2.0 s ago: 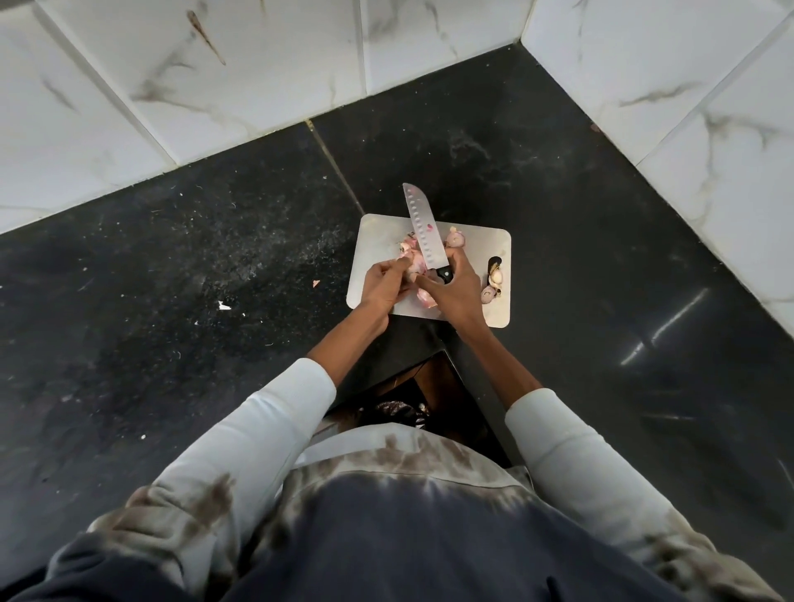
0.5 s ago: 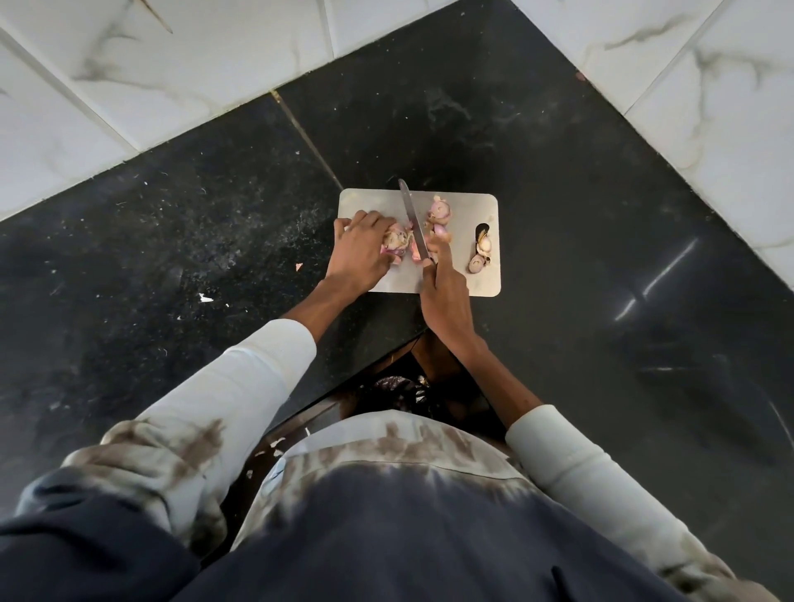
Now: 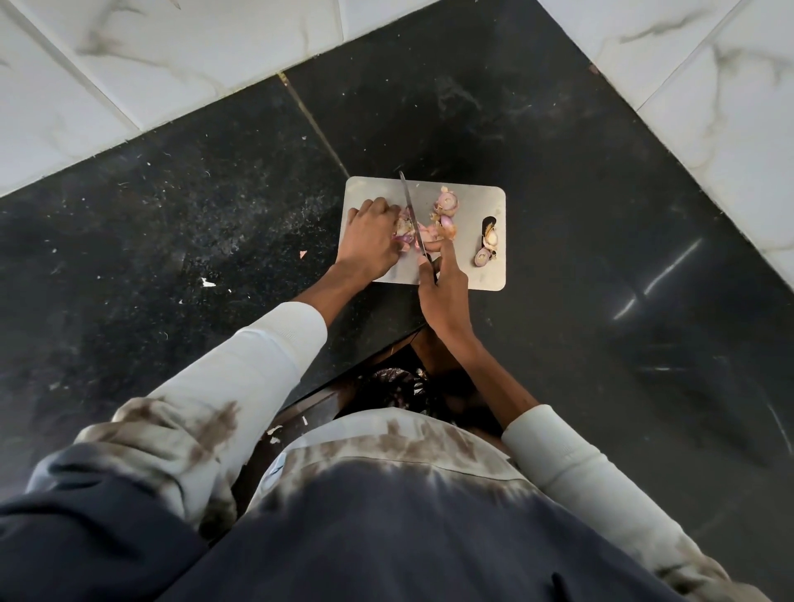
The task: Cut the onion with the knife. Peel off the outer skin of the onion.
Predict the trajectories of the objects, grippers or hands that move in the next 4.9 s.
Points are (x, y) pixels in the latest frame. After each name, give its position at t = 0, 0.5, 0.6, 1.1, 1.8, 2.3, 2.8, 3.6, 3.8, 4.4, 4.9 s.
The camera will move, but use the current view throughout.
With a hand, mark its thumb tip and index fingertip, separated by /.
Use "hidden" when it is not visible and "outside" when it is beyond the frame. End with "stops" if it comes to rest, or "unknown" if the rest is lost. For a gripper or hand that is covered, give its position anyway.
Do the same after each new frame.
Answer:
black-handled kitchen knife: (418, 232) (416, 229) (416, 228) (416, 230) (412, 218) (411, 218) (412, 224) (431, 253) (468, 225) (536, 234) (533, 211)
right hand: (424, 259)/(440, 232) (419, 258)/(434, 234) (421, 257)/(437, 232) (424, 256)/(439, 226) (419, 247)/(426, 230) (417, 248)/(426, 228) (420, 257)/(426, 235) (439, 281)/(453, 265) (469, 255)/(490, 238) (528, 257)/(544, 249) (506, 232)/(512, 223)

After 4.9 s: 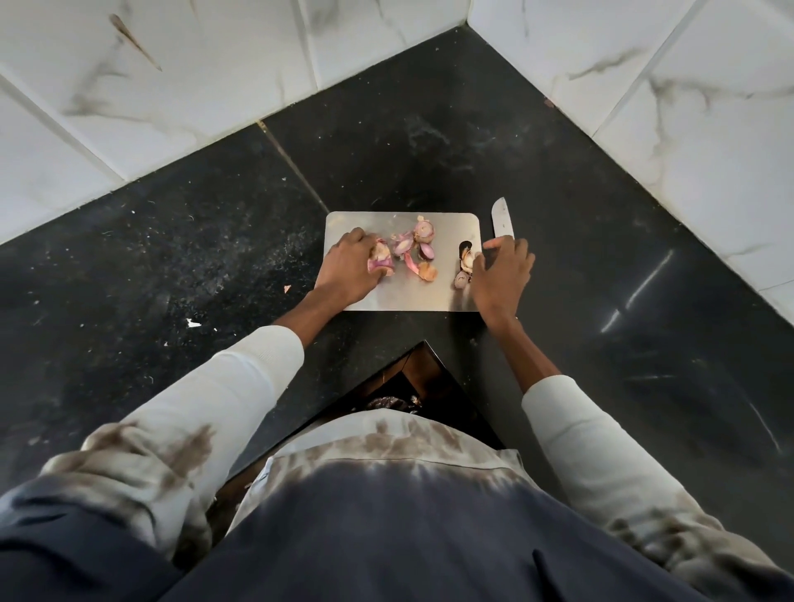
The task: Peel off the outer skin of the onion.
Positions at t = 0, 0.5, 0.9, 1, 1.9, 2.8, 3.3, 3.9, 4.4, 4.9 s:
black-handled kitchen knife: (505, 233) (502, 253) stops
larger red onion: (380, 256) (375, 243) (393, 241) (394, 243) (405, 247) (457, 247) (443, 247) (388, 247) (478, 251) (463, 256)
left hand: (385, 270)/(374, 241) (387, 250)/(367, 248) (385, 231)/(384, 249) (384, 233)/(381, 254) (369, 243)/(373, 245) (408, 260)/(404, 233) (394, 259)/(397, 243) (364, 256)/(373, 241) (410, 257)/(417, 240) (397, 273)/(407, 255)
right hand: (481, 255)/(486, 246) (387, 273)/(399, 243) (397, 239)/(411, 226) (397, 242)/(408, 234) (392, 242)/(404, 242) (452, 235)/(458, 245) (437, 236)/(452, 242) (377, 239)/(397, 234) (476, 243)/(493, 243) (454, 244)/(468, 251)

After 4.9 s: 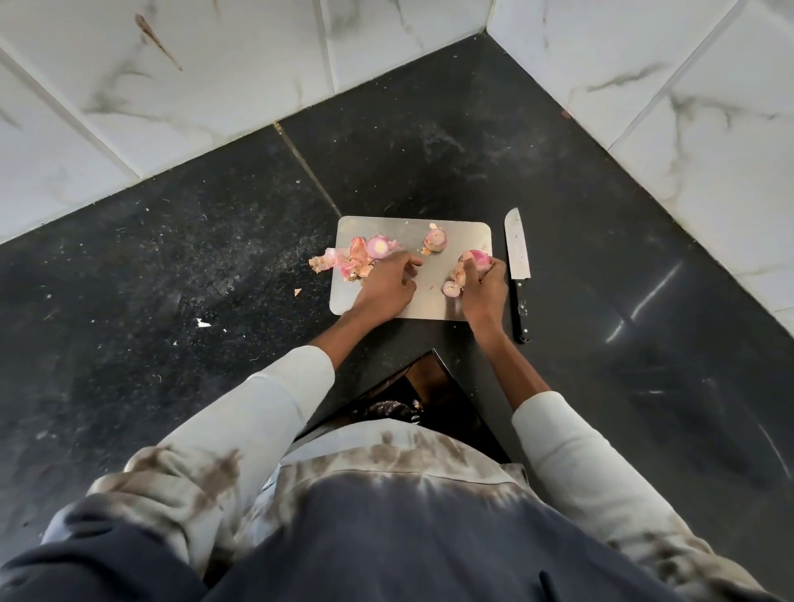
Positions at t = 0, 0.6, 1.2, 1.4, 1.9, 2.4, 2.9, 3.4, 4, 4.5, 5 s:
larger red onion: (474, 266) (515, 260) (500, 282) (505, 285) (459, 279) (438, 266) (443, 258) (440, 263) (436, 275) stops
cut onion ends: (452, 288) (452, 288) (431, 296) (426, 299) (412, 304) (396, 275) hidden hidden hidden hidden (389, 277)
left hand: (407, 281)/(418, 263) (447, 300)/(450, 268) (462, 290)/(484, 263) (462, 285)/(471, 270) (414, 296)/(405, 280) (386, 284)/(387, 263) (441, 272)/(426, 250) (423, 266)/(423, 252) (419, 256)/(419, 255) (400, 244)/(402, 239) (362, 268)/(366, 254)
right hand: (466, 254)/(479, 261) (513, 247)/(520, 256) (483, 278)/(512, 267) (490, 278)/(518, 269) (444, 274)/(468, 262) (426, 263)/(447, 252) (432, 250)/(443, 260) (437, 253)/(442, 258) (438, 261)/(435, 264) (441, 257)/(447, 257) (440, 258)/(439, 257)

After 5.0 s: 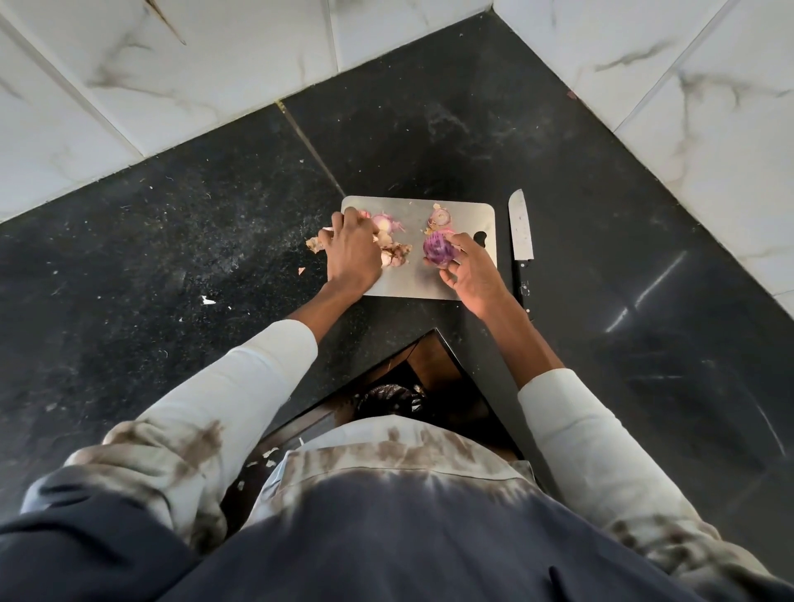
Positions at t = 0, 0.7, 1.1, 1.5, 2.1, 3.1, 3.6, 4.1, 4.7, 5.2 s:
larger red onion: (439, 247) (415, 226) (405, 220) (408, 223) (410, 223) (412, 224) (406, 225) (383, 229) (325, 217) (378, 218)
left hand: (366, 247)/(370, 232) (404, 222)/(409, 233) (391, 221)/(400, 229) (393, 228)/(402, 230) (394, 224)/(403, 227) (398, 230)/(405, 226) (395, 231)/(401, 229) (383, 235)/(374, 223) (307, 219)/(343, 217) (373, 197)/(381, 211)
right hand: (445, 235)/(444, 236) (427, 223)/(432, 222) (426, 225)/(423, 224) (429, 228)/(424, 227) (433, 231)/(429, 231) (433, 237)/(429, 234) (436, 237)/(433, 232) (427, 221)/(424, 214) (394, 230)/(396, 227) (401, 215)/(403, 207)

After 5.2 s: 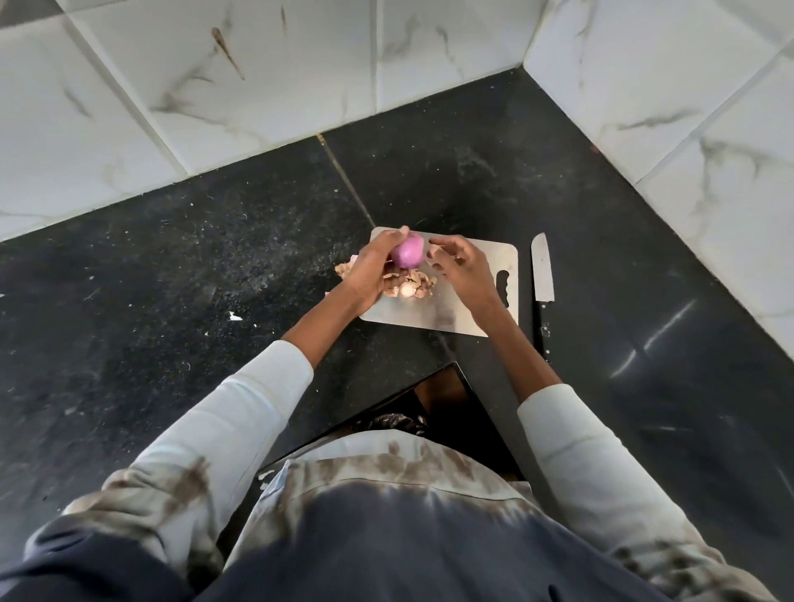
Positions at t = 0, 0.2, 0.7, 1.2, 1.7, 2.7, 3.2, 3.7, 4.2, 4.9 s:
larger red onion: (408, 251) (438, 263) (505, 295) (503, 289) (492, 299) stops
smaller red onion: (466, 253) (466, 253) (466, 253) (465, 253) (472, 243) (433, 236) (434, 234) (438, 242) (436, 243) (424, 246)
left hand: (407, 231)/(412, 245) (439, 259)/(423, 249) (469, 278)/(459, 264) (461, 265)/(461, 237) (476, 236)/(470, 243) (421, 228)/(439, 248) (425, 222)/(440, 245) (429, 223)/(442, 246) (441, 248)/(436, 247) (418, 246)/(422, 247)
right hand: (432, 250)/(433, 242) (429, 280)/(440, 245) (468, 302)/(488, 283) (478, 286)/(490, 279) (499, 277)/(496, 253) (443, 242)/(452, 235) (446, 242)/(451, 235) (454, 244)/(457, 247) (456, 246)/(459, 253) (455, 245)/(458, 245)

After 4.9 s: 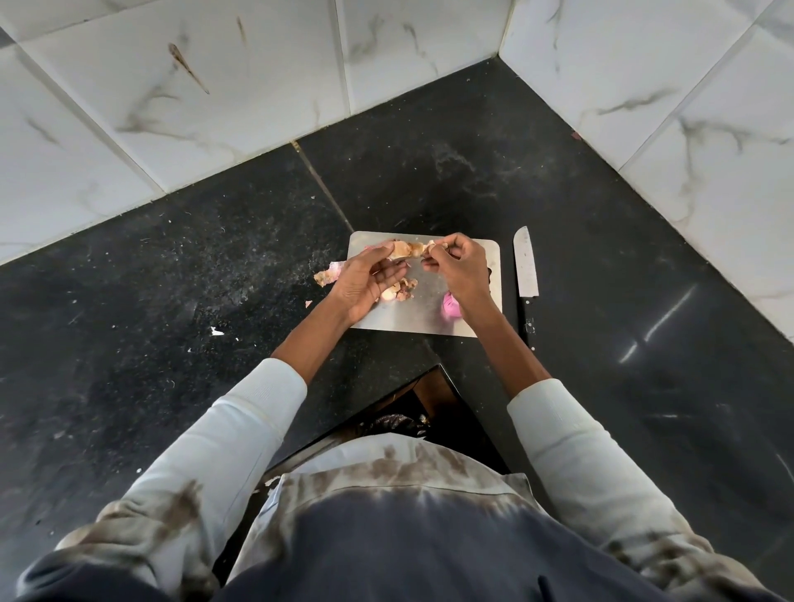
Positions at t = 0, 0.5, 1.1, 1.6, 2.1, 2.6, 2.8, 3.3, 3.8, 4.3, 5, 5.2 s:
smaller red onion: (398, 249) (364, 255) (374, 247) (388, 244) (376, 252) (368, 251) (380, 255) (387, 260) (389, 261) (390, 258) (378, 257) (379, 255)
left hand: (392, 250)/(398, 251) (350, 255)/(371, 256) (359, 249)/(382, 253) (370, 244)/(391, 248) (363, 243)/(379, 257) (362, 245)/(369, 253) (374, 245)/(384, 261) (390, 263)/(391, 258) (393, 262)/(394, 260) (382, 261)/(393, 265) (380, 256)/(378, 257) (382, 257)/(379, 256)
right hand: (431, 247)/(434, 246) (419, 249)/(422, 251) (392, 257)/(394, 244) (405, 248)/(407, 245) (395, 264)/(393, 266) (376, 264)/(387, 243) (375, 261)/(385, 242) (394, 260)/(402, 252) (394, 259)/(405, 256) (408, 255)/(414, 252) (396, 263)/(407, 260) (382, 262)/(395, 246)

